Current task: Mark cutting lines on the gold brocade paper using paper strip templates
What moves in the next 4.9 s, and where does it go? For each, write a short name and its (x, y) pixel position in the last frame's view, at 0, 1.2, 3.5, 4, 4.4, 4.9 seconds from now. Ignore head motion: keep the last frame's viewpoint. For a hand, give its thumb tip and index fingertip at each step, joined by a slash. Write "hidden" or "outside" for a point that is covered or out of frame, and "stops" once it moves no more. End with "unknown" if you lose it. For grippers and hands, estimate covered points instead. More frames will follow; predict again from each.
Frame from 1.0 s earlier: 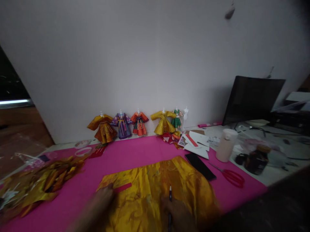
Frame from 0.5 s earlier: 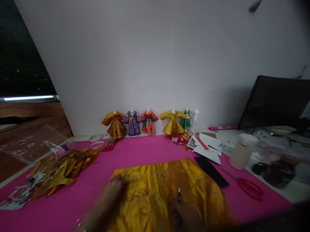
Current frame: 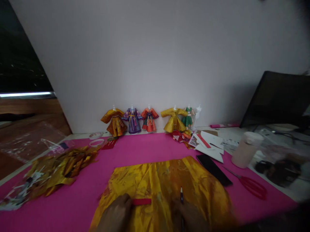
red paper strip template: (139, 202) (146, 172) stops
dark dotted pencil: (182, 206) (176, 183) (167, 180) stops
left hand: (126, 211)/(133, 212) (147, 192)/(146, 176) unknown
right hand: (178, 213)/(168, 202) (177, 180)/(173, 172) (222, 175)/(227, 176) (223, 176)/(227, 176) (223, 176)/(227, 176) (226, 174)/(229, 171)

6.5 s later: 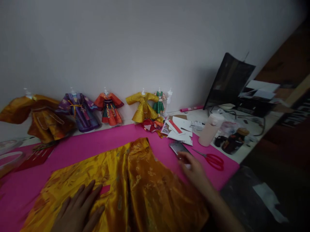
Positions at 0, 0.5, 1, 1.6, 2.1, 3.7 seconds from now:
right hand: (181, 162)/(177, 154) (196, 163)/(194, 155) (196, 164)/(194, 154) (197, 158)/(194, 153) (190, 158)/(186, 156) (189, 146)/(185, 149)

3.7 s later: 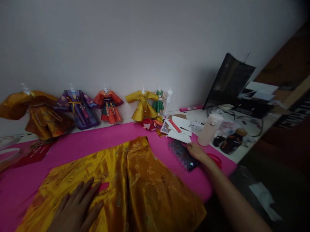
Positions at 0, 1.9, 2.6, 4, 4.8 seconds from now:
right hand: (188, 146)/(184, 149) (175, 154)/(184, 148) (175, 153)/(184, 148) (193, 155)/(193, 150) (139, 209)/(132, 208)

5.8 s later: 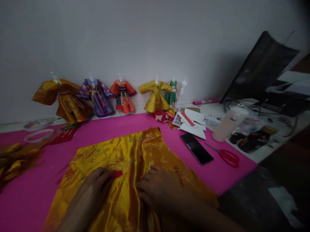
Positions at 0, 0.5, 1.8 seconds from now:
red paper strip template: (116, 175) (128, 187) (131, 183)
gold brocade sheet: (130, 177) (130, 177) (137, 176)
left hand: (115, 179)/(116, 175) (119, 191)/(123, 190) (119, 191)/(127, 179)
right hand: (137, 194)/(143, 194) (134, 189)/(135, 189) (148, 181)/(146, 185)

